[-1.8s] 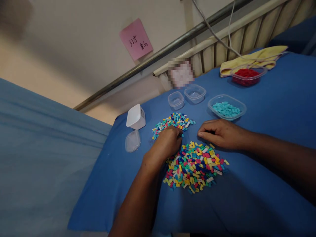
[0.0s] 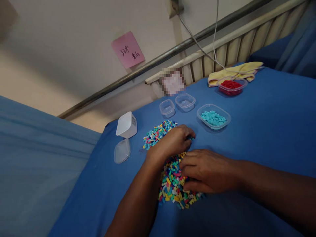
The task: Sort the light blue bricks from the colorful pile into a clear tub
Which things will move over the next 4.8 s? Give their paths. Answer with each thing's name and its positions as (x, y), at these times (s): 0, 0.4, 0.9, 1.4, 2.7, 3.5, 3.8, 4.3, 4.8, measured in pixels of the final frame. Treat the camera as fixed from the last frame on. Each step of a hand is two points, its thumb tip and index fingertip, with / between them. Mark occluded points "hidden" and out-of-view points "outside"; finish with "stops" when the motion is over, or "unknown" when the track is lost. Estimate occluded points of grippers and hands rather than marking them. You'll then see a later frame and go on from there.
left hand: (188, 141)/(195, 138) (191, 132)/(196, 131) (178, 133)/(181, 131) (175, 142)/(173, 136) (167, 142)/(173, 139) (172, 145)/(175, 144) (171, 142)/(173, 140) (186, 127)/(187, 127) (201, 118)/(203, 114)
right hand: (182, 191)/(186, 183) (181, 175)/(184, 172) (186, 151)/(188, 155) (187, 146)/(189, 151) (184, 141)/(177, 137) unknown

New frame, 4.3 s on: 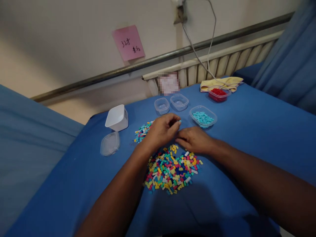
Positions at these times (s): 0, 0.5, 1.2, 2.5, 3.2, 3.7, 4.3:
long white brick: hidden hidden (189, 155) (171, 147) (155, 154) (154, 158) (150, 162)
left hand: (179, 123)/(180, 123) (193, 116)/(195, 114) (160, 149)/(163, 149) (171, 151)/(169, 151) (151, 155)/(153, 156) (149, 161)/(154, 161) (137, 148)/(141, 144)
right hand: (178, 140)/(178, 142) (177, 139)/(176, 141) (188, 159)/(186, 164) (169, 146)/(169, 146) (175, 138)/(173, 138) (175, 140)/(175, 143) (175, 142)/(174, 144)

